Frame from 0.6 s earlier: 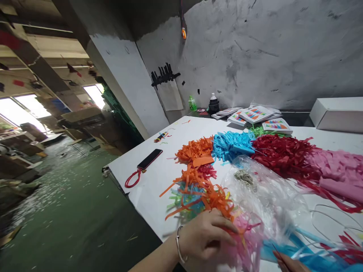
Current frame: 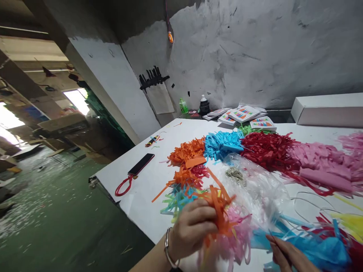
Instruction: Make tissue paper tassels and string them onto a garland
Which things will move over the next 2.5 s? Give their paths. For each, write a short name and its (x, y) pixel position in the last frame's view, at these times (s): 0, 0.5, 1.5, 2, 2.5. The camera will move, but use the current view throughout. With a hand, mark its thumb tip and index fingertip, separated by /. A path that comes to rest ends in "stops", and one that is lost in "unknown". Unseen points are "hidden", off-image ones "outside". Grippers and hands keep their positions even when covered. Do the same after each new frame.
metal needle: hidden (292, 263) hidden hidden outside
orange tissue paper tassel: (218, 214) (248, 241) outside outside (255, 263)
left hand: (213, 228)/(220, 232) outside (281, 265)/(277, 269) (278, 263)/(272, 265) outside

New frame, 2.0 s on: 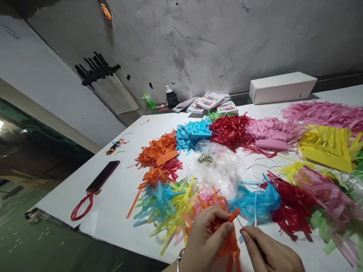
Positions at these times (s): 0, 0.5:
orange tissue paper tassel: (226, 240) (219, 231)
left hand: (233, 224)/(231, 227) (238, 235)/(240, 235)

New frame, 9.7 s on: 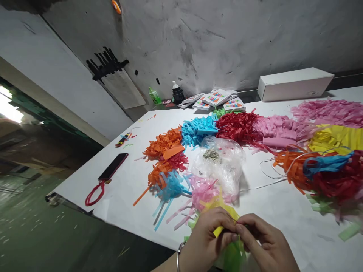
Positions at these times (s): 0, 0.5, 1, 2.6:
metal needle: (236, 221) (237, 217) (237, 212) (243, 195)
yellow tissue paper tassel: (222, 216) (232, 228) (231, 232) (223, 222)
left hand: (244, 242)/(243, 241) (232, 214)/(239, 216) (238, 224)/(243, 242) (211, 181)/(214, 182)

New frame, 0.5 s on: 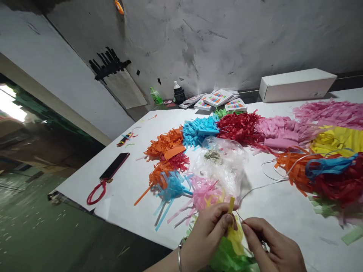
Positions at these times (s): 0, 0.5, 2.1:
metal needle: (238, 218) (238, 213) (244, 196)
yellow tissue paper tassel: (233, 229) (232, 234) (224, 223)
left hand: (233, 215)/(240, 217) (239, 225)/(244, 244) (212, 181)/(215, 183)

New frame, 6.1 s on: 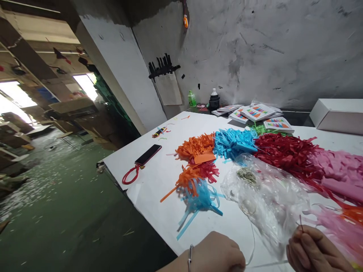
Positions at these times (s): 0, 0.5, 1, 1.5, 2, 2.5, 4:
metal needle: hidden hidden hidden (270, 226) (266, 240) (275, 236) (266, 242)
white string: (264, 264) (285, 266) (313, 267) (352, 270) outside outside outside
red tissue paper tassel: (208, 171) (210, 171) (232, 197) (237, 227) outside (254, 266) (249, 266)
left hand: outside (210, 168)/(211, 166) (232, 233)/(245, 235) (236, 228)/(244, 225) (260, 239)/(265, 249) (262, 239)/(259, 246) (259, 236)/(251, 235)

